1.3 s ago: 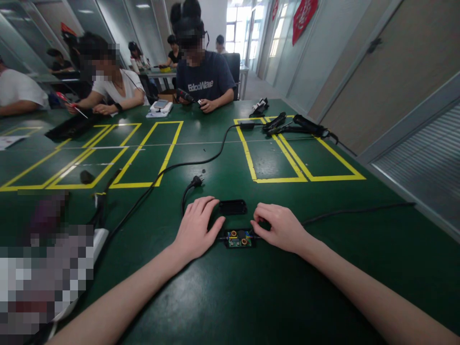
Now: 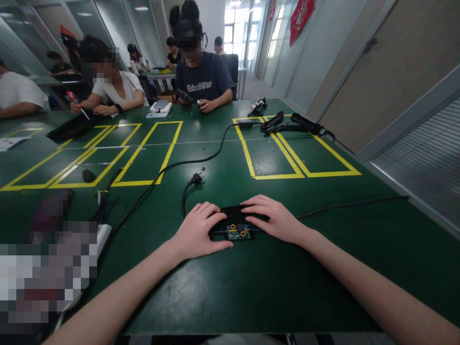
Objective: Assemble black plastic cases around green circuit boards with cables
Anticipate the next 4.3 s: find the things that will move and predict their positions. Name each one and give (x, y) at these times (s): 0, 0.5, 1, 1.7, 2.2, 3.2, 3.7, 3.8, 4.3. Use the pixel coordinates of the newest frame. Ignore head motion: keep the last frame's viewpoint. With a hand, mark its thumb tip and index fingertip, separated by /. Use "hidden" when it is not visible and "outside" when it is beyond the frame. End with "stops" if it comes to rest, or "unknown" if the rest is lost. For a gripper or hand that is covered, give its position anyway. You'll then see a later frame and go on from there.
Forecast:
black plastic case lid: (233, 214) (235, 214) (236, 214) (236, 214) (237, 211) (238, 214) (238, 215) (238, 215) (238, 222)
left hand: (232, 245)/(227, 219) (231, 244)/(226, 224) (233, 244)/(229, 224) (231, 243)/(230, 223) (230, 240)/(229, 221) (231, 240)/(231, 223) (231, 239)/(231, 222) (231, 239)/(231, 223) (229, 236)/(219, 232)
right hand: (246, 217)/(239, 215) (246, 217)/(238, 209) (246, 216)/(247, 210) (248, 218)/(242, 209) (249, 217)/(243, 209) (250, 220)/(247, 213) (250, 218)/(246, 212) (250, 221)/(246, 214) (252, 223)/(250, 224)

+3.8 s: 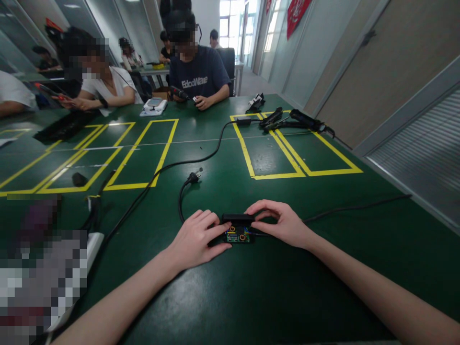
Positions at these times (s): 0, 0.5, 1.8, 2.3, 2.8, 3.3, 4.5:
black plastic case lid: (238, 218) (237, 227) (239, 233) (238, 232) (238, 230) (238, 230) (254, 201)
black plastic case base: (240, 241) (240, 241) (240, 241) (239, 240) (239, 236) (239, 236) (253, 208)
left hand: (231, 243)/(230, 226) (229, 240)/(218, 237) (236, 244)/(228, 238) (237, 244)/(235, 229) (236, 238)/(238, 221) (237, 240)/(237, 217) (225, 227)/(230, 211)
right hand: (250, 224)/(246, 216) (252, 227)/(250, 228) (248, 230)/(239, 224) (248, 238)/(239, 229) (245, 238)/(235, 226) (249, 235)/(236, 220) (261, 206)/(256, 200)

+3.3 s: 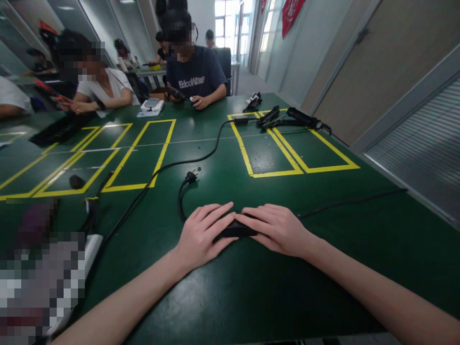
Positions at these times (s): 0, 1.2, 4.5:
black plastic case lid: (238, 228) (253, 199) hidden
black plastic case base: (239, 234) (252, 206) hidden
left hand: (236, 238)/(237, 215) (224, 225)/(229, 209) (226, 229)/(233, 226)
right hand: (248, 233)/(235, 219) (259, 204)/(255, 198) (328, 173)/(339, 169)

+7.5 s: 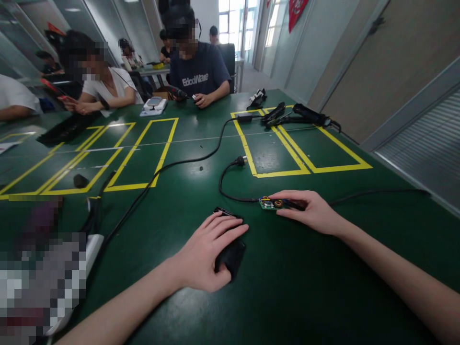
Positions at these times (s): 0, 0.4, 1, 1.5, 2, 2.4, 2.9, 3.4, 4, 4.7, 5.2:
green circuit board with cables: (272, 203) (272, 204) (272, 203) (240, 231) (238, 229) (235, 221) (234, 212) (237, 219) (238, 228) (240, 233) (240, 233)
black plastic case lid: (228, 213) (227, 213) (233, 210) (236, 201) stops
black plastic case base: (231, 259) (240, 268) (244, 269) (245, 269) (243, 270) (240, 242) stops
left hand: (221, 266)/(250, 229) (238, 274)/(247, 224) (244, 267)/(240, 213) (232, 239)/(228, 228) (226, 229)/(224, 228) (221, 220)/(225, 215) (215, 213)/(218, 211) (211, 210)/(203, 228) (213, 216)/(204, 233) (217, 219)/(224, 215) (222, 223)/(226, 199)
right hand: (275, 212)/(266, 201) (273, 213)/(264, 202) (274, 212)/(265, 201) (247, 241)/(230, 228) (249, 258)/(230, 222) (249, 228)/(235, 209) (255, 209)/(250, 206) (265, 206)/(282, 224) (265, 215)/(275, 228) (260, 217)/(251, 206) (255, 219)/(240, 201)

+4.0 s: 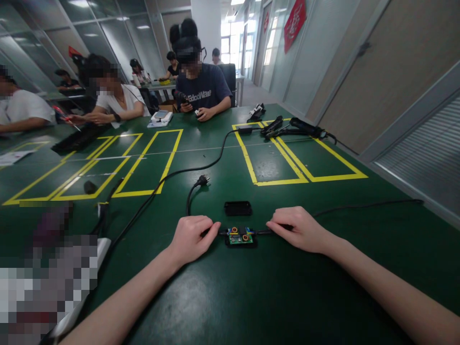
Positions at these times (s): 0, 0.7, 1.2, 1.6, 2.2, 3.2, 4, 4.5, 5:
black plastic case lid: (238, 208) (238, 208) (238, 208) (240, 222) (242, 225) (242, 235) stops
left hand: (216, 222)/(206, 240) (220, 226)/(226, 222) (224, 230)/(228, 206) (233, 255)/(238, 212) (229, 246)/(236, 215) (231, 245)/(239, 232) (234, 245)/(234, 227) (225, 237)/(230, 242) (224, 238)/(230, 245)
right hand: (266, 222)/(276, 236) (261, 224)/(252, 214) (256, 226)/(242, 209) (257, 226)/(253, 230) (259, 230)/(251, 226) (255, 247)/(255, 237) (262, 228)/(253, 225) (263, 228)/(258, 235) (261, 233)/(253, 236)

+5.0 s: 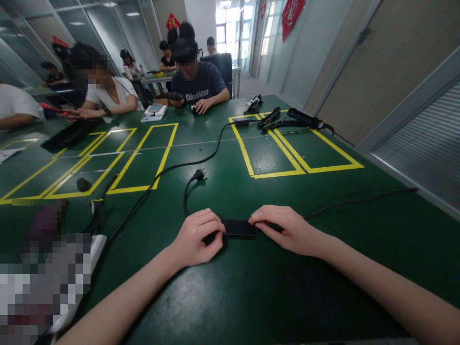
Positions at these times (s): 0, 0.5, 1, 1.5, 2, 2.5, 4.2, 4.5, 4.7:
black plastic case lid: (239, 227) (238, 227) (238, 228) (237, 234) (244, 238) (248, 233) hidden (337, 165) (342, 166)
black plastic case base: (239, 236) (239, 236) (239, 236) (237, 242) (244, 244) (247, 242) hidden (333, 170) (335, 173)
left hand: (221, 231)/(227, 237) (221, 233)/(227, 238) (227, 243)/(236, 227) (233, 241)/(238, 226) (240, 246)/(244, 226) (235, 240)/(242, 221) (221, 225)/(228, 212) stops
right hand: (258, 225)/(250, 228) (261, 220)/(252, 228) (253, 236)/(243, 232) (247, 240)/(236, 229) (249, 246)/(241, 232) (249, 243)/(241, 229) unknown

